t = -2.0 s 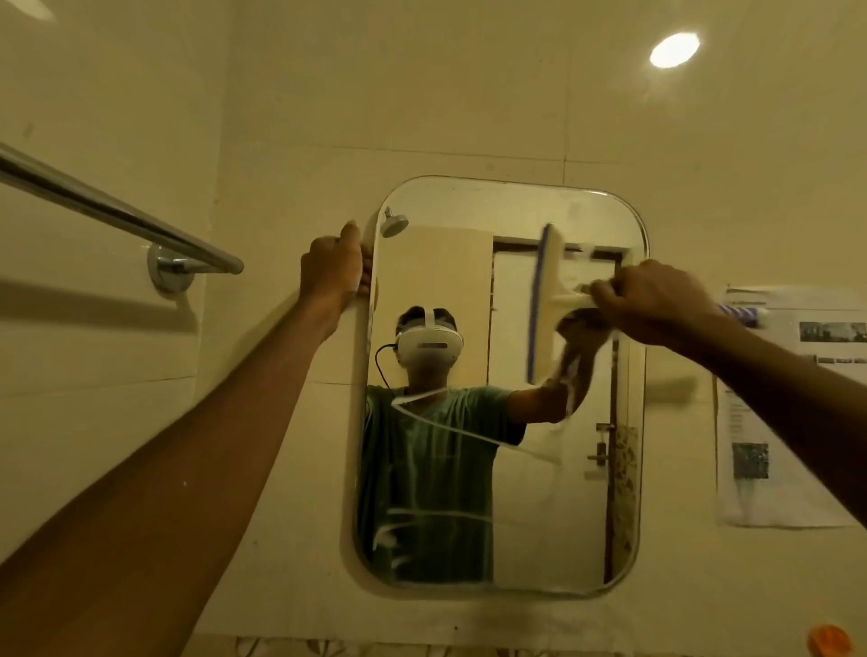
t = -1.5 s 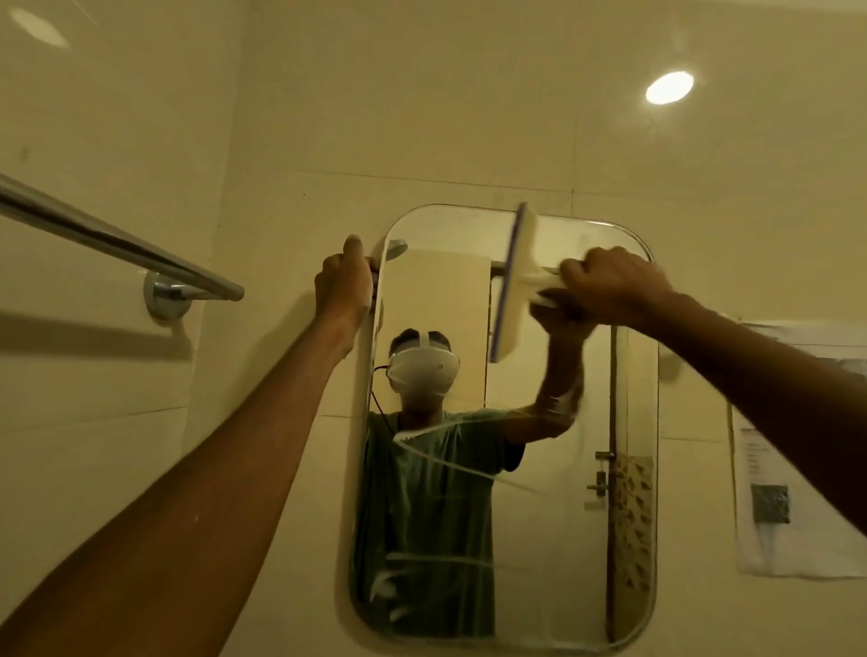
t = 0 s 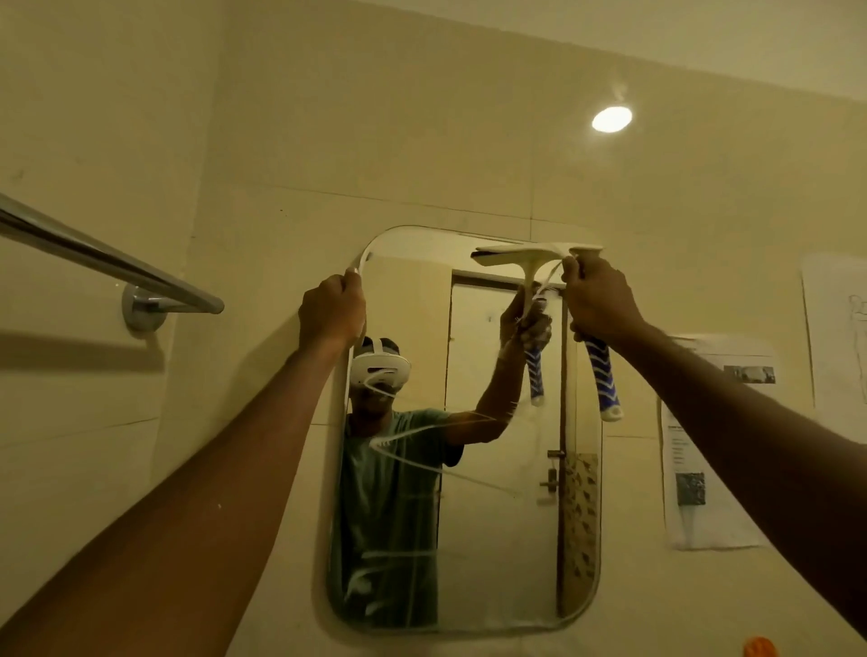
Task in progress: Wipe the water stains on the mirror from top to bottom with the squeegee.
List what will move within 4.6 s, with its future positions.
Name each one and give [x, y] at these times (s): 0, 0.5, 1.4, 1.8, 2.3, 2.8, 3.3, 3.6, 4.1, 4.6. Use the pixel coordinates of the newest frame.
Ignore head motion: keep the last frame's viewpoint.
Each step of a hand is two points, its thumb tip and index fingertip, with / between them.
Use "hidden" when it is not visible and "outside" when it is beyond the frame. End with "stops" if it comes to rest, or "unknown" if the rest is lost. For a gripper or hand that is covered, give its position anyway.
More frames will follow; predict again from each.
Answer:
white squeegee with blue striped handle: [580, 291] [585, 340] [585, 319] [591, 399] [572, 469] [565, 384] [568, 302] [551, 429] [493, 406] [447, 388]
left hand: [348, 267]/[359, 298] [349, 287]/[356, 316] [349, 297]/[348, 318] [351, 296]/[350, 318] [353, 296]/[351, 323] [351, 297]/[351, 324] [352, 297]/[354, 331] [353, 299]/[355, 331] [351, 294]/[352, 330] [342, 292]/[344, 328]
right hand: [566, 257]/[564, 274] [565, 303]/[562, 333] [565, 284]/[569, 312] [572, 354]/[564, 394] [551, 424]/[545, 459] [548, 348]/[540, 376] [559, 253]/[549, 291] [539, 399]/[529, 427] [478, 378]/[473, 404] [431, 348]/[426, 371]

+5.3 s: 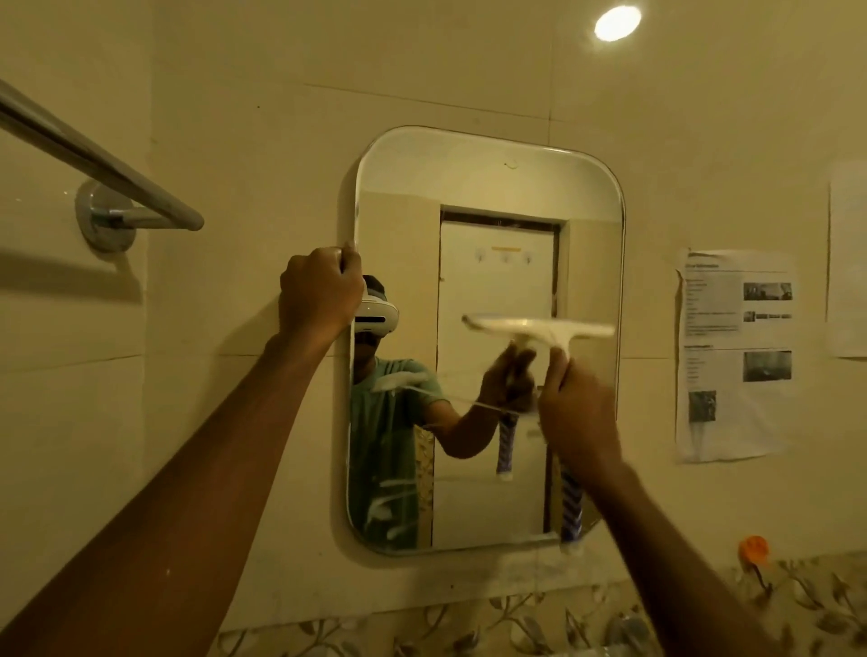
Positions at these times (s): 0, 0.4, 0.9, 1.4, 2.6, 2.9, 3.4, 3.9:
white squeegee with blue striped handle: [561, 379] [593, 287] [575, 360] [552, 402] [587, 469] [601, 437] [585, 470] [491, 519]
left hand: [349, 239]/[348, 284] [351, 242]/[347, 283] [354, 249]/[350, 300] [353, 251]/[352, 302] [354, 304]/[350, 354] [355, 311]/[349, 360] [354, 319]/[349, 368] [337, 322]/[347, 372]
right hand: [554, 352]/[539, 381] [582, 244]/[567, 286] [564, 320]/[549, 356] [546, 389]/[529, 408] [579, 452]/[561, 478] [595, 401]/[579, 433] [578, 437]/[559, 470] [480, 491]/[464, 515]

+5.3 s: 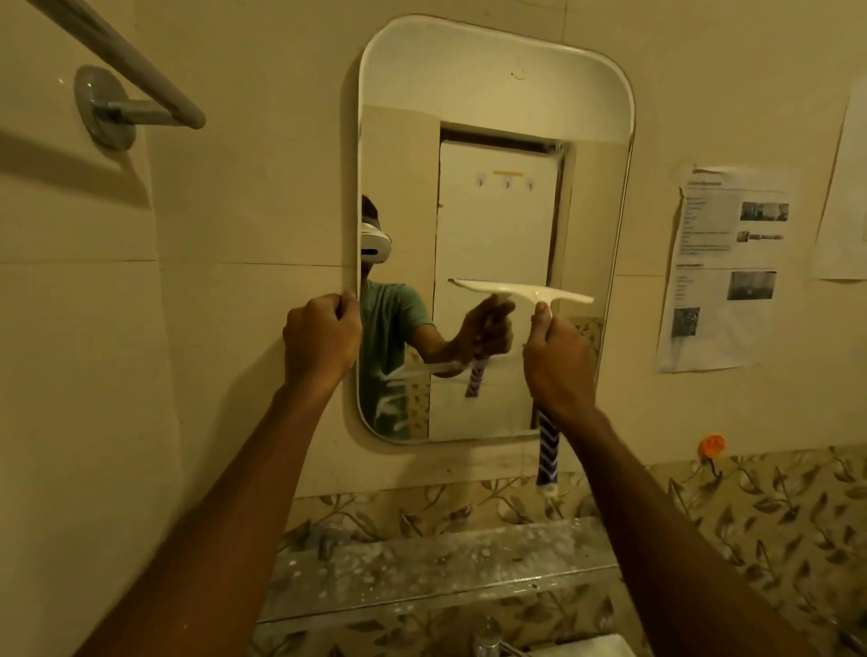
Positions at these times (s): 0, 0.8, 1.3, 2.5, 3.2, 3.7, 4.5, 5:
white squeegee with blue striped handle: [543, 339] [565, 451] [550, 438] [486, 395] [459, 448] [448, 460] [478, 334] [452, 442]
left hand: [350, 290]/[357, 324] [343, 322]/[353, 347] [343, 322]/[353, 347] [342, 317]/[351, 353] [335, 308]/[357, 346] [334, 306]/[355, 345] [334, 304]/[356, 345] [334, 329]/[358, 364]
right hand: [543, 303]/[527, 334] [564, 427]/[549, 456] [544, 415]/[530, 438] [474, 371]/[464, 393] [451, 420]/[439, 444] [439, 441]/[436, 462] [457, 308]/[455, 325] [437, 451]/[446, 461]

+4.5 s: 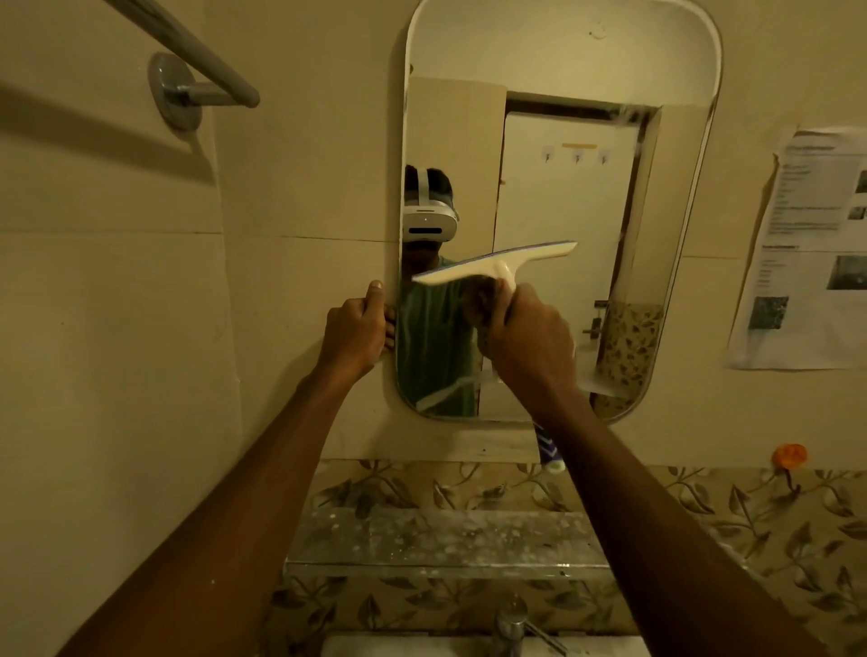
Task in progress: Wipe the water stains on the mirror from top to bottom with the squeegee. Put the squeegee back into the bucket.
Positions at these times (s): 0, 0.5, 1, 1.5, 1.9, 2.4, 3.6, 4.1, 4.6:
white squeegee with blue striped handle: [516, 314] [485, 422] [482, 429] [477, 420] [553, 426] [545, 400] [525, 412] [655, 454] [709, 493]
left hand: [376, 279]/[395, 319] [375, 303]/[396, 338] [373, 311]/[397, 344] [377, 315]/[394, 345] [380, 315]/[396, 344] [379, 311]/[396, 344] [385, 321]/[395, 343] [388, 327]/[385, 339] [508, 414]/[478, 394]
right hand: [495, 287]/[493, 305] [469, 429]/[478, 440] [459, 437]/[480, 435] [457, 402]/[479, 430] [543, 408]/[560, 447] [539, 382]/[530, 407] [518, 390]/[523, 417] [650, 433]/[657, 464] [713, 461]/[713, 525]

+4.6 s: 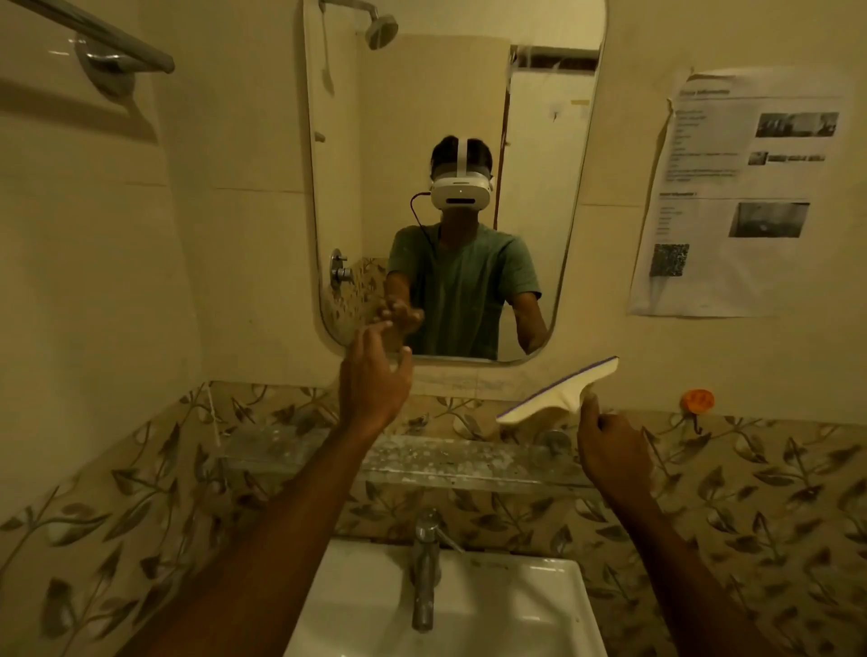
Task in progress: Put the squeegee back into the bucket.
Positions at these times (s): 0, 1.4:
white squeegee with blue striped handle: [585, 423] outside
left hand: [406, 346]/[385, 330] outside
right hand: [592, 394]/[586, 450] outside

